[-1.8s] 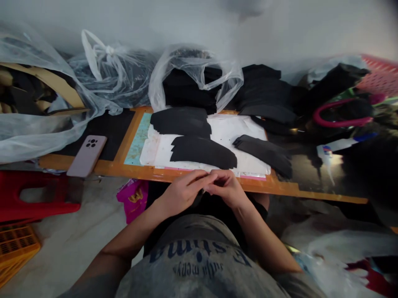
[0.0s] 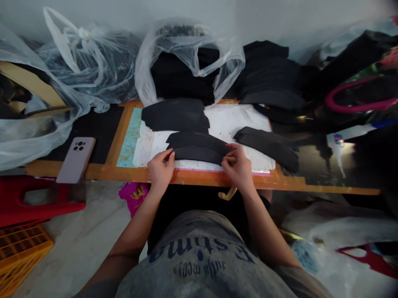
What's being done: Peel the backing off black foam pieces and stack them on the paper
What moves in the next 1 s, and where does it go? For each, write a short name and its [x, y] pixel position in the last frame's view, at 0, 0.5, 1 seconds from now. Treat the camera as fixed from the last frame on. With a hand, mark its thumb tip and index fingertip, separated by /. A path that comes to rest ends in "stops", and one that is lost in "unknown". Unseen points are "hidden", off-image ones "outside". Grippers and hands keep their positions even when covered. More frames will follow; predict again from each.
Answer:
left hand: [172, 153]/[172, 149] [178, 151]/[173, 147] [159, 154]/[159, 148]
right hand: [224, 159]/[225, 147] [207, 161]/[203, 155] [214, 163]/[214, 153]

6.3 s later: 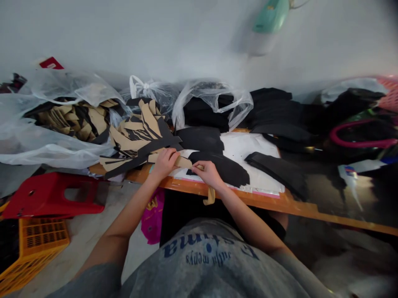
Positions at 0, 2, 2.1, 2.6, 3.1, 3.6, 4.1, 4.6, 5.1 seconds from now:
tan backing paper: [211, 195] hidden [259, 195] [239, 226] [240, 208] [239, 208] [239, 210] [242, 209] [238, 214]
curved black foam strip: [176, 161] [219, 179] [218, 182] [211, 181] [213, 172] stops
left hand: [181, 162]/[179, 153] [195, 178]/[193, 178] [190, 175]/[187, 175] [190, 168]/[185, 170] [190, 173]/[186, 175] [189, 172]/[187, 175] [190, 172]/[187, 175] [191, 172]/[185, 165] [194, 174]/[194, 162]

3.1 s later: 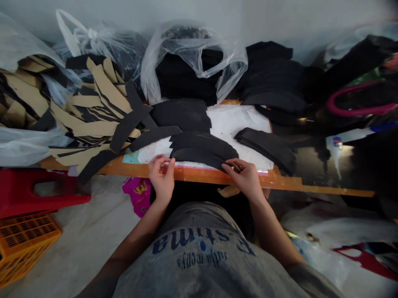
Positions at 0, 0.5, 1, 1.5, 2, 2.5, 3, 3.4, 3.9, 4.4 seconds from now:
tan backing paper: [229, 191] [228, 191] [228, 192] [231, 191] [227, 196] [235, 196] [249, 193] [259, 191] [271, 189] [223, 191]
curved black foam strip: [154, 134] [154, 134] [154, 134] [154, 134] [154, 134] [154, 134] [154, 134] [154, 134] [161, 134] [187, 160]
wide black fabric panel: [205, 150] [205, 150] [205, 150] [205, 150] [205, 150] [203, 152] [197, 174] [201, 179] [266, 146] [266, 146]
left hand: [171, 159]/[168, 161] [171, 157]/[169, 160] [172, 157]/[170, 160] [174, 157]/[165, 150] [177, 158]/[176, 145] [176, 159]/[174, 150] [169, 171]/[165, 175] [178, 176]/[174, 178] [154, 139]/[153, 130] [170, 159]/[177, 150]
right hand: [222, 165]/[223, 166] [222, 161]/[228, 144] [222, 160]/[225, 146] [224, 159]/[227, 150] [216, 161]/[218, 155] [225, 164]/[227, 163] [236, 178]/[229, 181] [226, 184]/[225, 184] [276, 152]/[295, 145] [209, 164]/[208, 166]

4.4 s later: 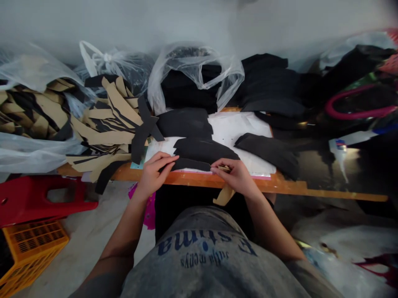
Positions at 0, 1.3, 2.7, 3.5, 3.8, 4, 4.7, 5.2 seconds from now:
tan backing paper: [225, 195] [221, 213] [247, 207] [227, 194] [226, 194] [226, 194] [225, 193] [218, 193]
curved black foam strip: [190, 165] [205, 184] hidden [199, 161] stops
left hand: [174, 164]/[181, 155] [205, 183]/[212, 180] unknown
right hand: [210, 168]/[210, 170] [209, 184]/[211, 186] [239, 173]/[240, 174] [224, 167]/[226, 169] [222, 165]/[223, 168] [223, 164]/[223, 167] [221, 164]/[226, 167] [206, 164]/[203, 162]

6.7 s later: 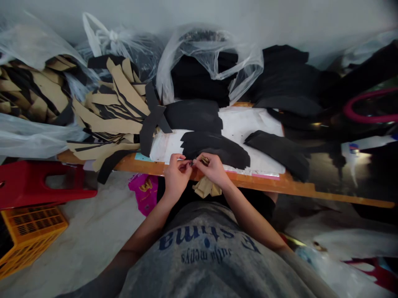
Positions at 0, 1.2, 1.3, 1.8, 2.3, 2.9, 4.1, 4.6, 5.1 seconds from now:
tan backing paper: [207, 187] [208, 185] [209, 185] [208, 185] [208, 185] [209, 185] [231, 190] [240, 196] [244, 192]
curved black foam strip: [204, 154] [202, 152] [203, 152] [203, 152] [203, 152] [207, 153] [209, 156] [213, 159] [216, 174]
left hand: [189, 165]/[185, 159] [193, 162]/[192, 165] [193, 162]/[192, 163] [191, 162]/[191, 162] [192, 162]/[192, 162] [180, 160]/[180, 163] [192, 153]/[187, 155] [191, 154]/[191, 151] [192, 173]/[191, 166]
right hand: [193, 160]/[197, 166] [196, 156]/[202, 163] [196, 156]/[202, 163] [197, 156]/[202, 162] [196, 156]/[202, 162] [202, 154]/[207, 160] [224, 161]/[226, 155] [230, 169]/[229, 165] [250, 174]/[245, 173]

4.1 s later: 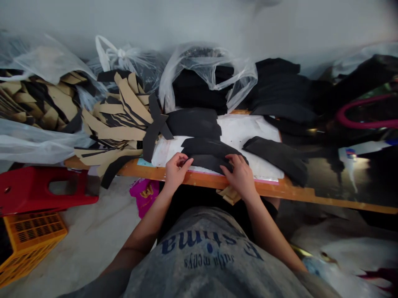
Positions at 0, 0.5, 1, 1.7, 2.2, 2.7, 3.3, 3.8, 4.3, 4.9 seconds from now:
tan backing paper: [230, 195] [239, 200] [242, 196] [233, 203] [235, 201] [234, 201] [232, 200] hidden hidden [215, 191]
curved black foam strip: [208, 161] [211, 165] [215, 179] [205, 165] [209, 166] [211, 166] [208, 166] [203, 170] [205, 169] [208, 169]
left hand: [191, 159]/[187, 161] [190, 159]/[191, 157] [191, 177]/[190, 171] [178, 170]/[169, 170] [177, 166]/[177, 164] [184, 163]/[181, 166] [191, 176]/[193, 168] [198, 174]/[197, 175] [196, 168]/[194, 173] [202, 171]/[202, 177]
right hand: [223, 166]/[225, 160] [228, 174]/[228, 170] [248, 179]/[243, 178] [233, 175]/[237, 163] [242, 171]/[242, 164] unknown

